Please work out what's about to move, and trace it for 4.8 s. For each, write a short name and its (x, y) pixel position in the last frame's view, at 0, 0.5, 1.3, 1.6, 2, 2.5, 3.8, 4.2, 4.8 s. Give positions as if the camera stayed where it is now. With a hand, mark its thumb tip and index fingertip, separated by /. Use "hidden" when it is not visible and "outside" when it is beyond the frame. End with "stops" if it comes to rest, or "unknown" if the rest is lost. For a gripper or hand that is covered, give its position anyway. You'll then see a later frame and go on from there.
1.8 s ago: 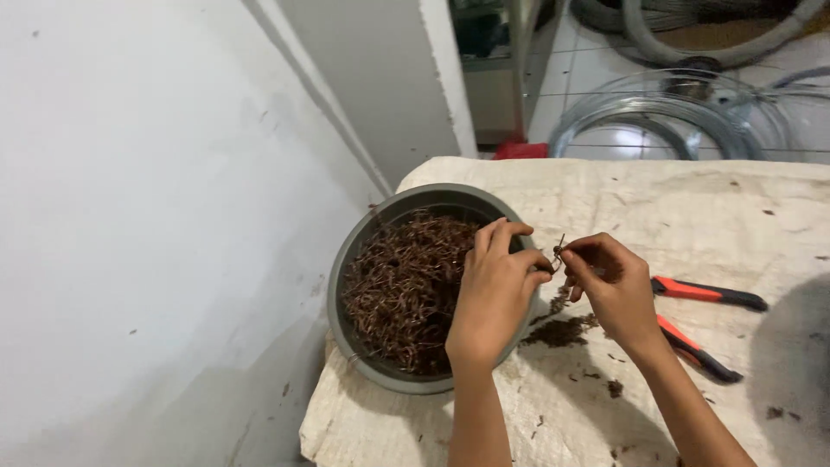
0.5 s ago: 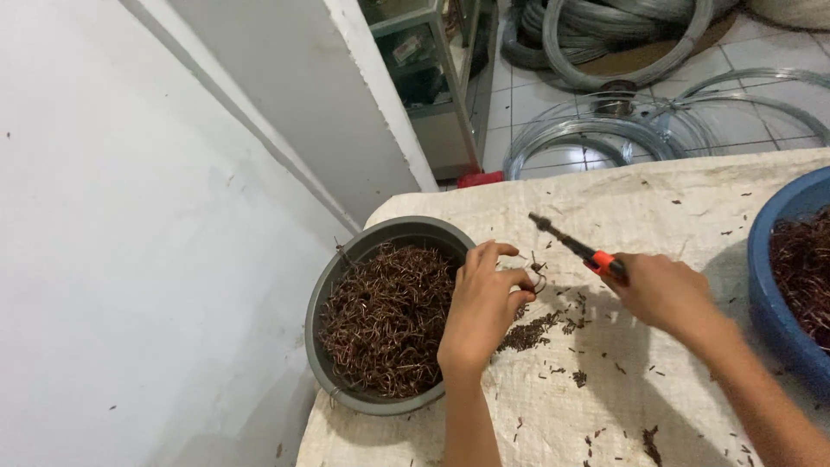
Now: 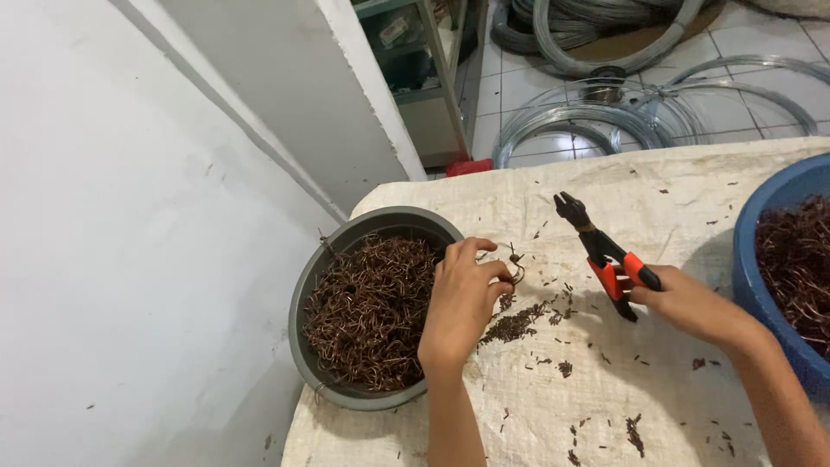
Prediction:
red and black wire cutters: (606, 254) (591, 255) (604, 249) (607, 246) (609, 247) (605, 242) (628, 239) (665, 242) (634, 251)
right hand: (632, 291)/(630, 301) (603, 279)/(614, 278) (617, 283)/(624, 291) (614, 288)/(617, 291) (605, 289)/(627, 306) (595, 290)/(590, 260) (618, 269)/(643, 250) (634, 296)/(630, 237) (614, 298)/(608, 241)

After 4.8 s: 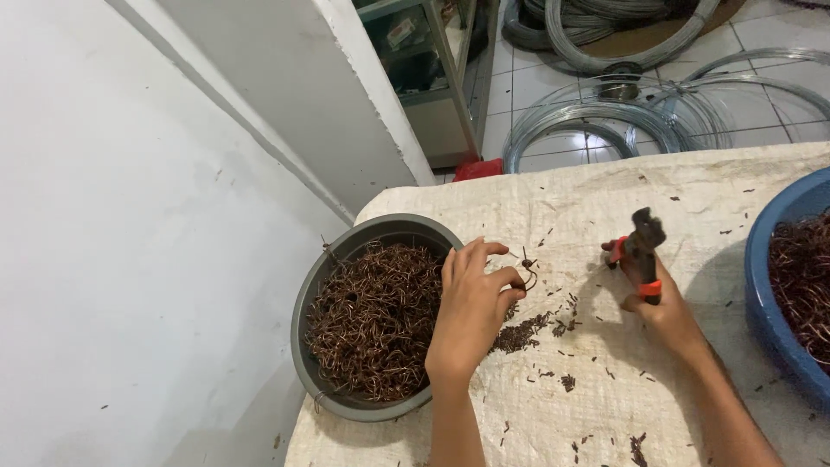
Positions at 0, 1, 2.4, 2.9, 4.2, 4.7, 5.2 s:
red and black wire cutters: (641, 259) (612, 278) (604, 277) (604, 278) (612, 290) (605, 296) (587, 301)
bent rusty wire piece: (529, 267) (574, 260) (569, 264) (563, 263) (528, 266) (558, 289) hidden
left hand: (520, 295)/(521, 289) (565, 283)/(556, 280) (557, 286)/(552, 292) (553, 289)/(554, 284) (528, 281)/(525, 275) (559, 293)/(551, 287) (769, 343)/(771, 304)
right hand: (622, 307)/(615, 248) (607, 302)/(618, 252) (602, 308)/(627, 252) (603, 301)/(615, 268) (640, 320)/(656, 310) (588, 317)/(612, 282) (803, 310)/(818, 291)

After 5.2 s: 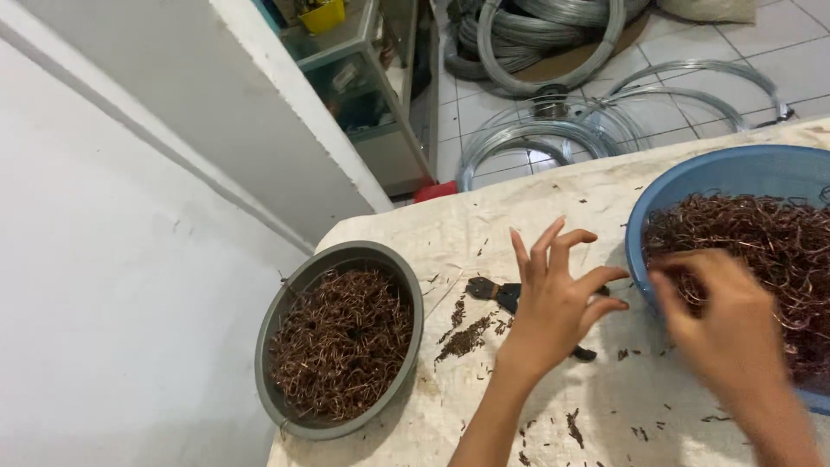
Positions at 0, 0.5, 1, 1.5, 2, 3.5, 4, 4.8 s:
left hand: (627, 309)/(624, 277) (459, 300)/(446, 268) (363, 325)/(354, 309) (369, 335)/(367, 323) (365, 326)/(365, 323) (329, 293)/(328, 292) (337, 298)/(336, 293) (324, 305)/(322, 300)
right hand: (654, 280)/(664, 263) (549, 306)/(556, 281) (392, 323)/(385, 305) (385, 310)/(393, 306) (386, 312)/(394, 306) (379, 318)/(387, 307) (385, 308)/(386, 307) (381, 318)/(384, 312)

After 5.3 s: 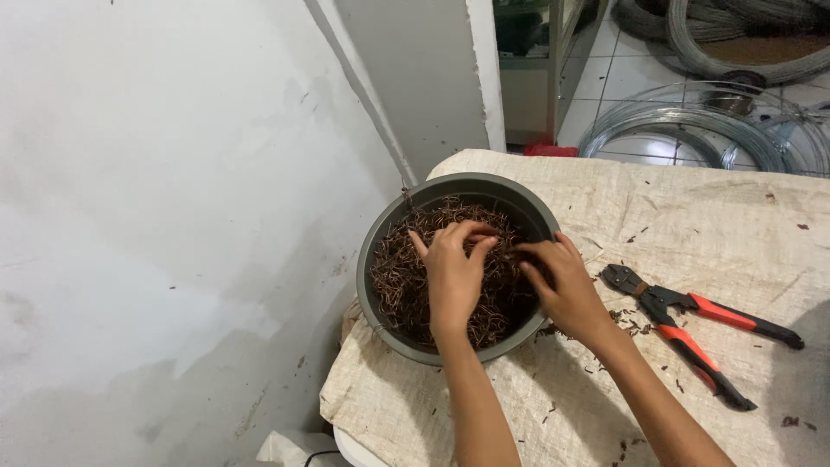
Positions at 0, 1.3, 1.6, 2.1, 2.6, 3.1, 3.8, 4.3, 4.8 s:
red and black wire cutters: (674, 309) (674, 309) (682, 318) (675, 312) (678, 280) (683, 272) (700, 296) (692, 285) (694, 291)
bent rusty wire piece: hidden (724, 306) (711, 288) (718, 287) (693, 283) (676, 271) (682, 263) (682, 252) (676, 250)
left hand: (494, 236)/(493, 232) (706, 320)/(697, 314) (686, 309)/(675, 299) (695, 306)/(680, 302) (669, 298)/(658, 295) (654, 289)/(649, 283) (661, 286)/(651, 283) (659, 276)/(653, 271) (652, 271)/(646, 272)
right hand: (517, 266)/(514, 248) (735, 296)/(730, 318) (680, 345)/(727, 307) (682, 362)/(747, 307) (705, 316)/(708, 320) (700, 303)/(713, 300) (705, 338)/(708, 328) (684, 317)/(698, 277) (688, 328)/(710, 263)

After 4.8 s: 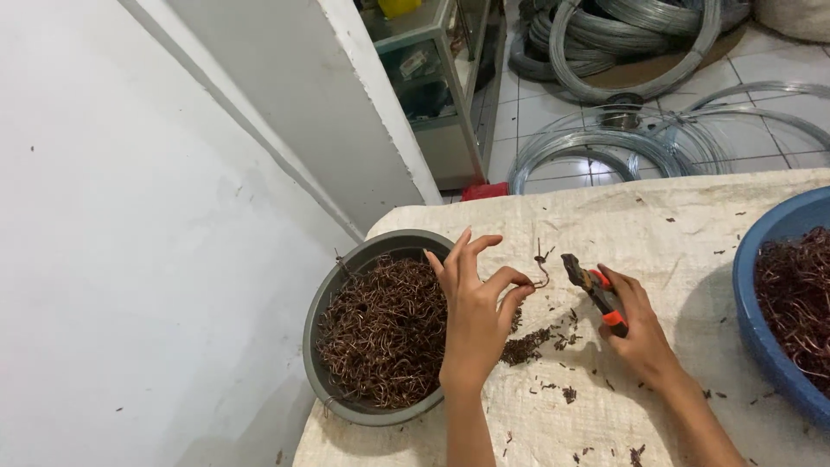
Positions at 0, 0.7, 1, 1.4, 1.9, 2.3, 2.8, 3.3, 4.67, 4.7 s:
red and black wire cutters: (599, 292) (628, 284) (624, 286) (614, 286) (595, 294) (588, 292) (586, 289) (590, 288) stops
bent rusty wire piece: (542, 266) (546, 268) (549, 272) (560, 276) (553, 274) (548, 277) (541, 273) (544, 269) (543, 290) (545, 291)
left hand: (529, 287)/(525, 289) (536, 291)/(531, 290) (540, 295)/(533, 292) (547, 299)/(541, 298) (543, 293)/(539, 292) (540, 298)/(536, 299) (528, 292)/(529, 293) (532, 287)/(531, 286) (537, 299)/(528, 295) (541, 301)/(531, 296)
right hand: (600, 326)/(601, 265) (613, 319)/(584, 299) (614, 324)/(604, 284) (607, 311)/(602, 296) (600, 322)/(597, 290) (587, 315)/(600, 266) (591, 305)/(590, 280) (589, 304)/(596, 289) (570, 310)/(585, 278) (568, 305)/(575, 276)

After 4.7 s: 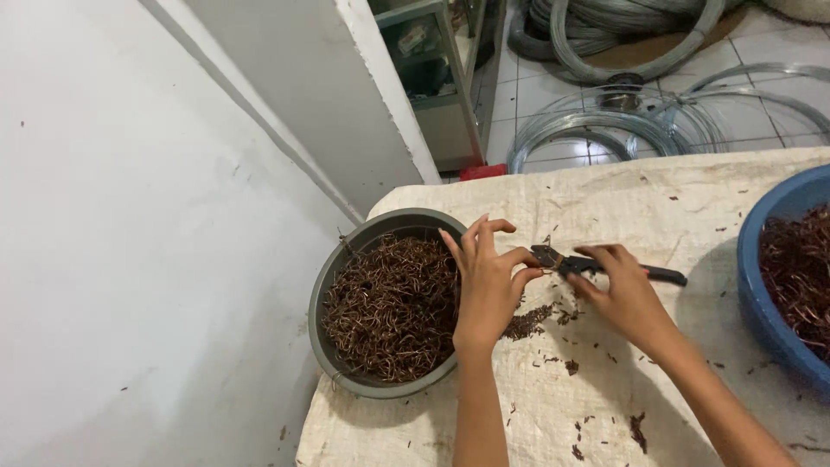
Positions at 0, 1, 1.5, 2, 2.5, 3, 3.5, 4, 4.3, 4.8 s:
left hand: (544, 273)/(535, 269) (683, 344)/(701, 290) (470, 287)/(459, 260) (414, 298)/(409, 279) (413, 297)/(408, 278) (423, 296)/(417, 281) (414, 279)/(410, 276) (414, 279)/(415, 276) (410, 284)/(412, 277) (408, 280)/(418, 268)
right hand: (568, 279)/(576, 250) (707, 312)/(743, 289) (507, 292)/(511, 275) (454, 284)/(449, 274) (441, 274)/(442, 271) (441, 264)/(449, 268) (442, 266)/(449, 271) (444, 272)/(445, 269) (440, 273)/(440, 273) (443, 275)/(436, 264)

